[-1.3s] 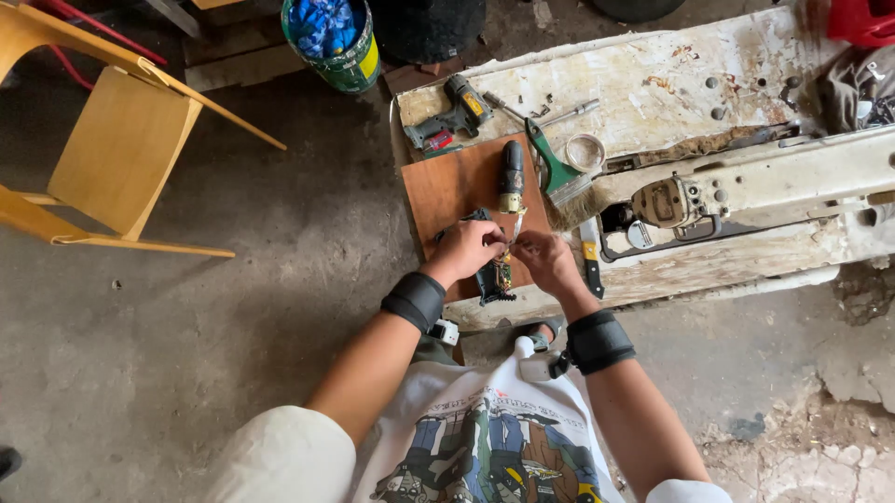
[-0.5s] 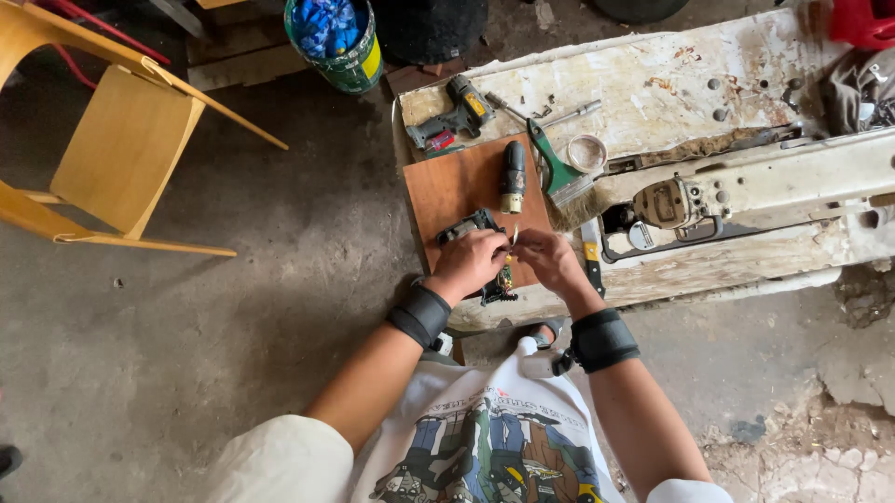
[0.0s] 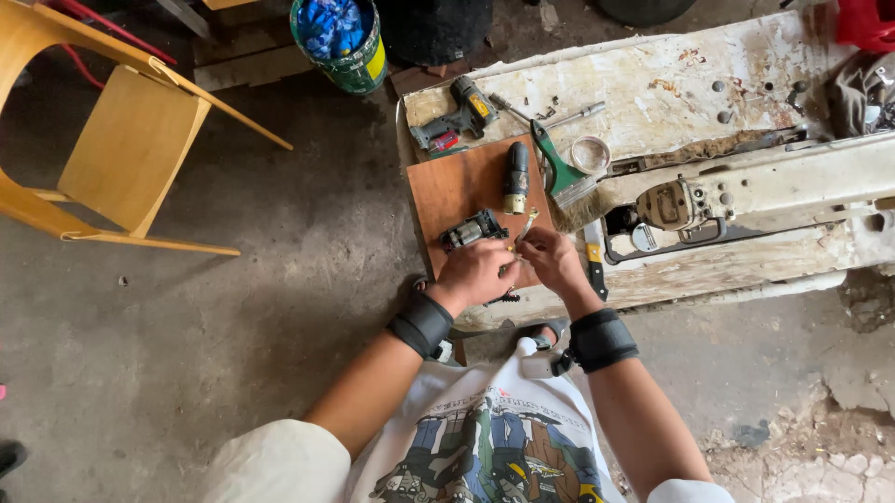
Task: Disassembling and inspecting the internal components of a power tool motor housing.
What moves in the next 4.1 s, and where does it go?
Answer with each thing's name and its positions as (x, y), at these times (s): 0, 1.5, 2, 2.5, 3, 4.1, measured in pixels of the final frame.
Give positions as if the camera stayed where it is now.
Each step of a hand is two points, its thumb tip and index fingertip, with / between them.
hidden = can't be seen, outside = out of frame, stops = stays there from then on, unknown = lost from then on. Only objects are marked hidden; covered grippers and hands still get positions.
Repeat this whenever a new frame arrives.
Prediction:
opened drill housing with motor and wiring: (482, 235) (495, 266) (495, 266) (495, 266) (497, 270) (492, 272)
left hand: (516, 264)/(510, 262) (511, 244)/(512, 235) (510, 234)/(509, 232) (508, 242)/(508, 233) (503, 257)/(501, 255) (509, 231)/(501, 232)
right hand: (519, 244)/(520, 246) (516, 250)/(515, 252) (514, 248)/(517, 241) (511, 250)/(512, 244) (514, 244)/(513, 246) (497, 255)/(508, 248)

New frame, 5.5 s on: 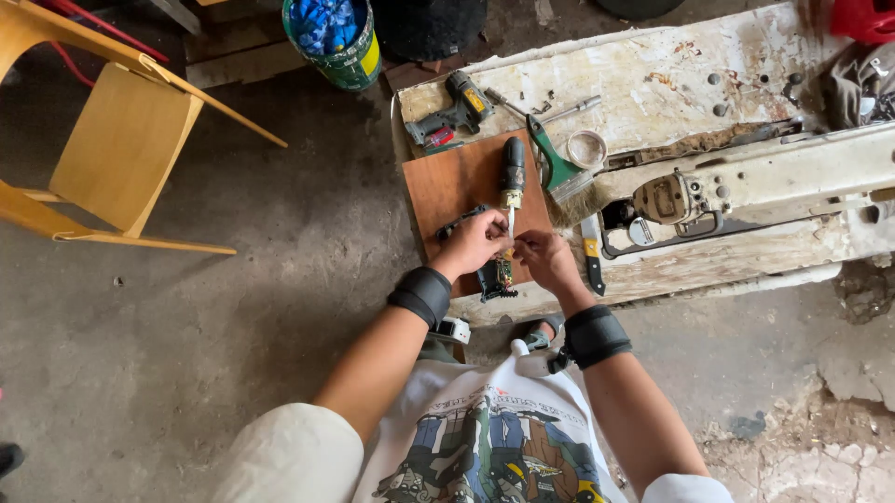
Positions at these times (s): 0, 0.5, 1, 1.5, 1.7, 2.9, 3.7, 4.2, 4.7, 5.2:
right hand: (516, 242)/(516, 244) (513, 246)/(514, 248) (535, 239)/(542, 231) (505, 247)/(508, 245) (508, 247)/(509, 245) (513, 244)/(508, 250) (511, 251)/(512, 250) (512, 249)/(511, 245) (519, 247)/(521, 242) (506, 250)/(505, 247)

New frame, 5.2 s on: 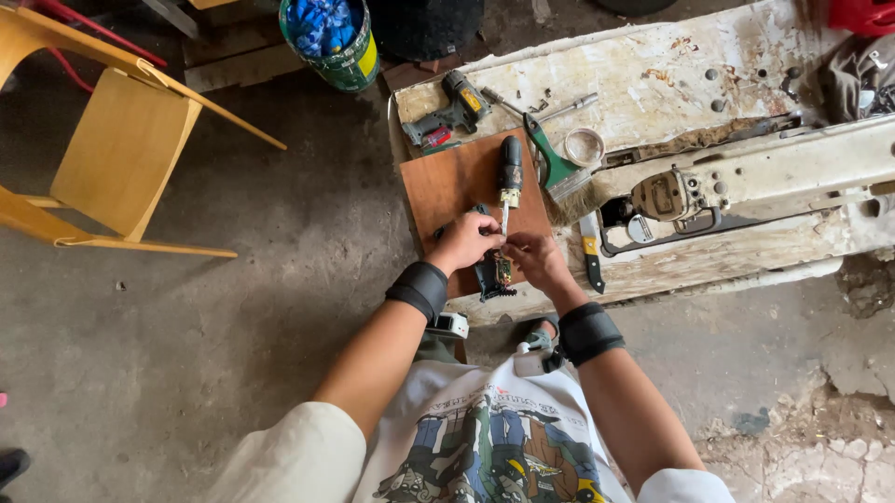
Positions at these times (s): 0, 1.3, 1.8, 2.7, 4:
left hand: (504, 239)/(499, 238) (502, 234)/(493, 234) (501, 233)/(491, 230) (499, 231)/(494, 231) (503, 214)/(502, 217)

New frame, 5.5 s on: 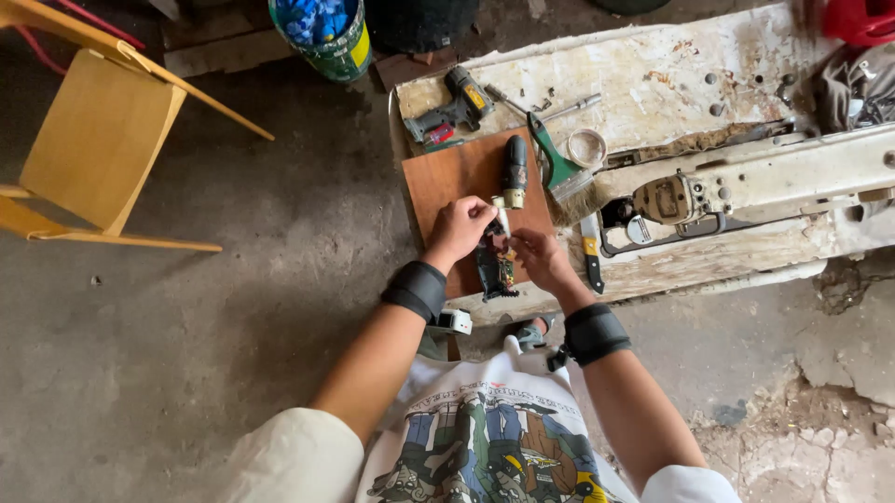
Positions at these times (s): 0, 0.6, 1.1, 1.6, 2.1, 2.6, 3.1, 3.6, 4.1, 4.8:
opened drill housing with motor and wiring: (494, 254) (517, 237) (507, 229) (513, 237) (526, 238) (529, 233) (556, 221) (545, 225) (518, 224) (517, 220)
left hand: (498, 210)/(488, 213) (324, 245)/(329, 242) (411, 209)/(403, 226) (529, 196)/(520, 198) (547, 194)/(540, 207) (542, 197)/(536, 200) (564, 198)/(557, 197) (556, 203)/(548, 200) (496, 227)/(493, 222) (514, 214)/(512, 209)
right hand: (512, 243)/(510, 245) (583, 249)/(574, 253) (528, 213)/(530, 214) (527, 219)/(521, 220) (544, 224)/(532, 223) (565, 220)/(564, 227) (606, 222)/(602, 225) (556, 240)/(554, 232) (538, 249)/(540, 235) (527, 240)/(529, 235)

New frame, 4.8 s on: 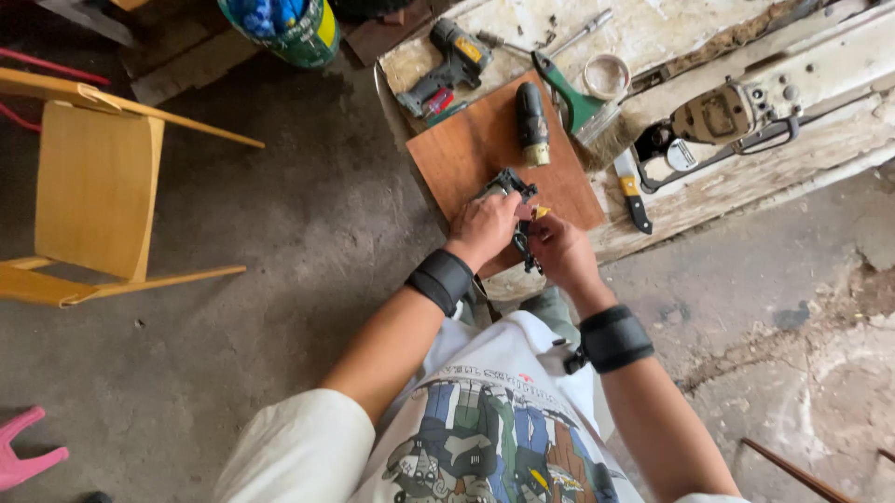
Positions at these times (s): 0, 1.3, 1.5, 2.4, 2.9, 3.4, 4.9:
opened drill housing with motor and wiring: (519, 214) (498, 219) (504, 218) (504, 223) (499, 220) (491, 224) (493, 217)
left hand: (514, 212)/(510, 206) (491, 215)/(480, 212) (502, 222)/(491, 219) (498, 217)/(498, 213) (498, 222)/(492, 220) (479, 228)/(471, 210) (508, 234)/(476, 217)
right hand: (534, 236)/(534, 229) (513, 204)/(526, 202) (516, 205)/(527, 203) (522, 203)/(519, 209) (519, 207)/(518, 209) (529, 240)/(540, 231) (507, 249)/(521, 246)

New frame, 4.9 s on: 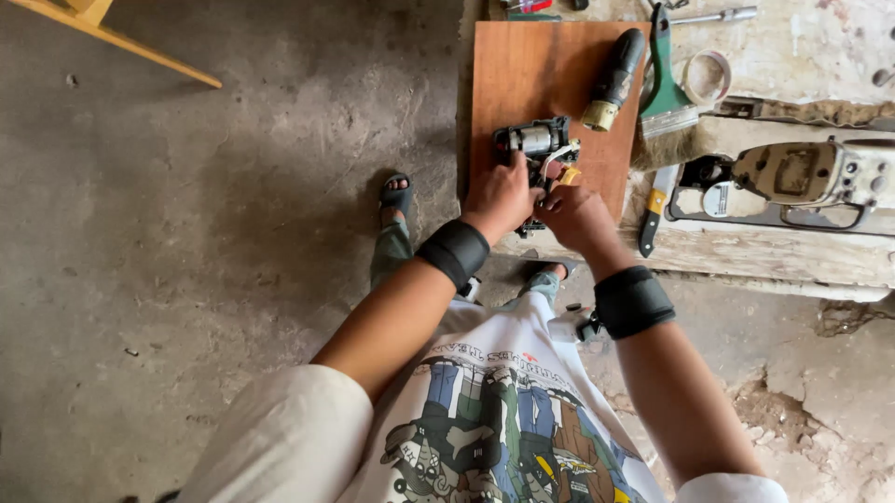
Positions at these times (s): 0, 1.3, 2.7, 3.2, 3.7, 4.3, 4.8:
left hand: (541, 191)/(519, 158) (540, 196)/(517, 189) (530, 189)/(516, 184) (543, 178)/(536, 172) (537, 173)/(535, 165) (533, 177)/(535, 163) (548, 173)/(531, 168)
right hand: (535, 205)/(547, 210) (533, 203)/(547, 205) (581, 190)/(582, 181) (566, 179)/(569, 173) (560, 188)/(566, 186) (535, 193)/(543, 195) (544, 196)/(554, 193)

